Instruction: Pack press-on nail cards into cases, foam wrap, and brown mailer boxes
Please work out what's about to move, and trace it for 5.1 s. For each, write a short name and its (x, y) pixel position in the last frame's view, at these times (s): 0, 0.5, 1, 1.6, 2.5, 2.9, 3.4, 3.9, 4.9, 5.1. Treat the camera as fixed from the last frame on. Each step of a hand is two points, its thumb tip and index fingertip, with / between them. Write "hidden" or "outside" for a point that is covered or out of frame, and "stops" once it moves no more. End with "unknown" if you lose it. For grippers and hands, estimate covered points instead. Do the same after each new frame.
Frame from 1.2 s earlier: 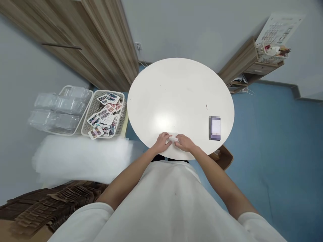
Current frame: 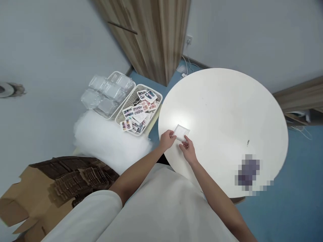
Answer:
white foam-wrapped case: (182, 133) (169, 117) stops
brown cardboard mailer box: (28, 200) (28, 200) (28, 200) (28, 200) (28, 200) (46, 204) (39, 209) (26, 218) (142, 180) (184, 170)
left hand: (174, 137)/(173, 134) (165, 124)/(162, 118) (168, 134)/(159, 123) (163, 174)/(162, 167) outside/(46, 233) outside/(54, 230) (46, 239)/(57, 234) outside (116, 218)/(111, 201) (153, 193)/(154, 184)
right hand: (179, 145)/(183, 136) (169, 128)/(170, 121) (172, 137)/(177, 125) (187, 166)/(184, 161) (60, 210)/(52, 204) (43, 206)/(47, 197) outside/(56, 240) outside/(20, 217) (183, 217)/(185, 194) (222, 207)/(220, 189)

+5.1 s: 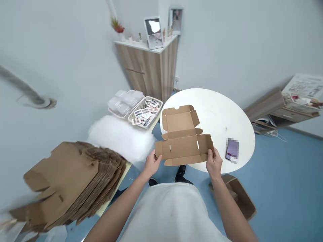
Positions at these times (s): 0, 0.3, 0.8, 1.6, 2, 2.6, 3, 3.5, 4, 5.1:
brown cardboard mailer box: (183, 137) (200, 135) (200, 134) (196, 133) (195, 133) (194, 132) (193, 132) stops
left hand: (161, 155)/(161, 152) (179, 143)/(179, 141) (183, 137)/(177, 130) (185, 145)/(192, 131) (186, 147)/(193, 132) (176, 140)/(173, 127) (179, 135)/(179, 130) (179, 136)/(179, 134) (182, 141)/(179, 128) (182, 148)/(184, 131)
right hand: (210, 150)/(209, 145) (219, 152)/(214, 151) (215, 146)/(219, 141) (210, 134)/(208, 136) (201, 139)/(211, 131) (193, 149)/(200, 135) (191, 148)/(198, 135) (189, 154)/(195, 137) (188, 154)/(194, 138) (204, 144)/(201, 144)

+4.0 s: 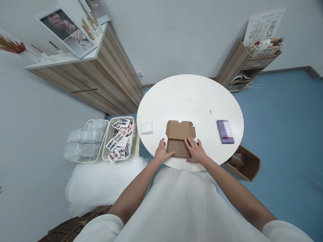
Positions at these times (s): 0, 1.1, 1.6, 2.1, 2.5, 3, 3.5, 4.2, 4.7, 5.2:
white foam-wrapped case: (147, 128) (147, 128) (147, 128) (147, 128) (147, 128) (147, 128) (147, 128) (152, 131) (186, 131) (192, 134)
brown cardboard mailer box: (180, 139) (179, 139) (185, 141) (188, 140) (191, 131) (192, 126) stops
left hand: (174, 152)/(165, 138) (177, 159)/(171, 138) (183, 164)/(177, 141) (184, 157)/(172, 144) (185, 147)/(180, 140) (183, 148)/(178, 141) (147, 136)/(140, 133) (147, 134)/(148, 130) (186, 141)/(184, 134) (194, 143)/(190, 138)
right hand: (187, 160)/(185, 140) (197, 145)/(194, 144) (199, 151)/(201, 151) (199, 150)/(202, 146) (202, 148)/(203, 141) (204, 146)/(208, 140) (167, 146)/(168, 142) (157, 133)/(155, 130) (193, 136)/(190, 133) (198, 141)/(193, 137)

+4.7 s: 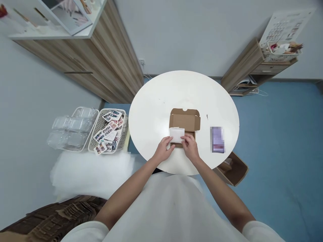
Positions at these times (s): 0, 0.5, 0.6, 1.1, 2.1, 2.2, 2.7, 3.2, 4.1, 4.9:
white foam-wrapped case: (177, 135) (183, 138) (182, 138) (186, 140) (186, 140) hidden hidden hidden hidden hidden
brown cardboard mailer box: (185, 128) (185, 128) (185, 128) (185, 128) (185, 135) (185, 136) (182, 138) (183, 139) (185, 141) (183, 144)
left hand: (174, 145)/(174, 138) (184, 147)/(180, 142) (185, 149)/(181, 144) (170, 127)/(167, 125) (168, 128)/(174, 131) (174, 133)/(174, 133) (174, 143)/(167, 138) (178, 156)/(172, 139) (176, 143)/(173, 135) (173, 146)/(171, 139)
right hand: (183, 141)/(181, 138) (188, 146)/(184, 140) (186, 148)/(183, 142) (205, 128)/(204, 126) (208, 127)/(195, 128) (205, 130)/(195, 130) (195, 143)/(197, 137) (194, 156)/(195, 142) (199, 141)/(196, 136) (198, 148)/(196, 140)

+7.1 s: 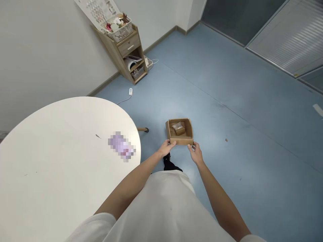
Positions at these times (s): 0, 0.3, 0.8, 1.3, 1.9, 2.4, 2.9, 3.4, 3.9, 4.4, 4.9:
brown cardboard mailer box: (181, 141) (182, 130) (182, 130) hidden hidden hidden hidden hidden hidden hidden hidden
left hand: (175, 143)/(172, 141) (176, 150)/(171, 143) (114, 189)/(116, 179) outside/(78, 238) outside outside outside outside outside outside outside
right hand: (189, 146)/(193, 142) (188, 147)/(193, 140) (133, 170)/(132, 160) outside/(71, 241) outside outside outside outside outside outside outside

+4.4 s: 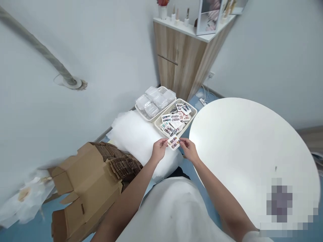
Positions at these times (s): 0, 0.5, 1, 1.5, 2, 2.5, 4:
press-on nail card: (174, 143) (200, 172) (229, 183) (235, 174) (228, 171) (227, 167) (201, 146)
left hand: (168, 141)/(169, 140) (198, 164)/(196, 163) (229, 174)/(226, 170) (233, 167)/(231, 165) (230, 168)/(226, 167) (225, 167)/(220, 165) (199, 148)/(199, 142)
right hand: (181, 142)/(179, 140) (206, 184)/(206, 179) (235, 194)/(235, 191) (241, 184)/(239, 181) (237, 173)/(233, 168) (234, 175)/(232, 172) (207, 145)/(205, 144)

